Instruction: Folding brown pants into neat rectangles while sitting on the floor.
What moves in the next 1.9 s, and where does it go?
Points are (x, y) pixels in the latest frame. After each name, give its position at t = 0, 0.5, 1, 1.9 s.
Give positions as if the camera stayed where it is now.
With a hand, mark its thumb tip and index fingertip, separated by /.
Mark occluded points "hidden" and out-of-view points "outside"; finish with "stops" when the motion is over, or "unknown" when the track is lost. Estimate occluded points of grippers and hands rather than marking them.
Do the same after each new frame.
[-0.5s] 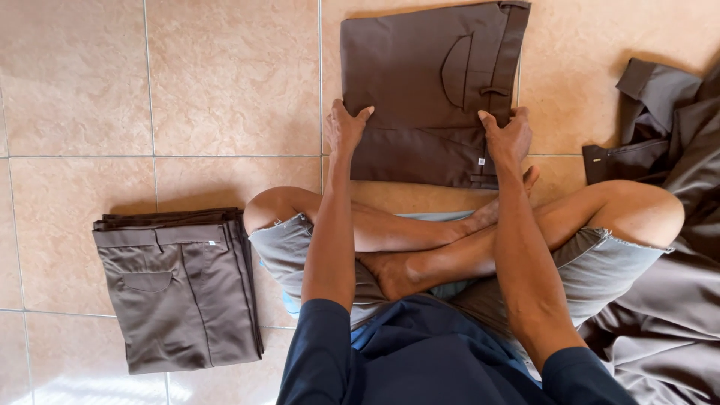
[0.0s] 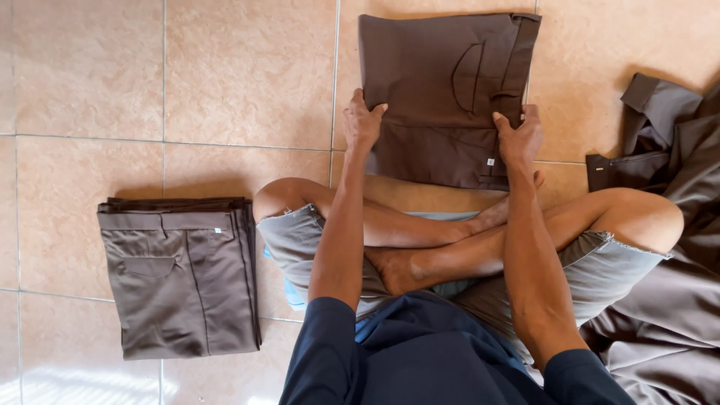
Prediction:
folded brown pants: (443, 101) (429, 103) (274, 133) (105, 365)
left hand: (385, 107)/(361, 93) (363, 117)/(340, 108) (210, 203)/(202, 214) outside
right hand: (497, 113)/(519, 108) (493, 90)/(510, 78) (358, 81)/(360, 64) (115, 291)/(99, 275)

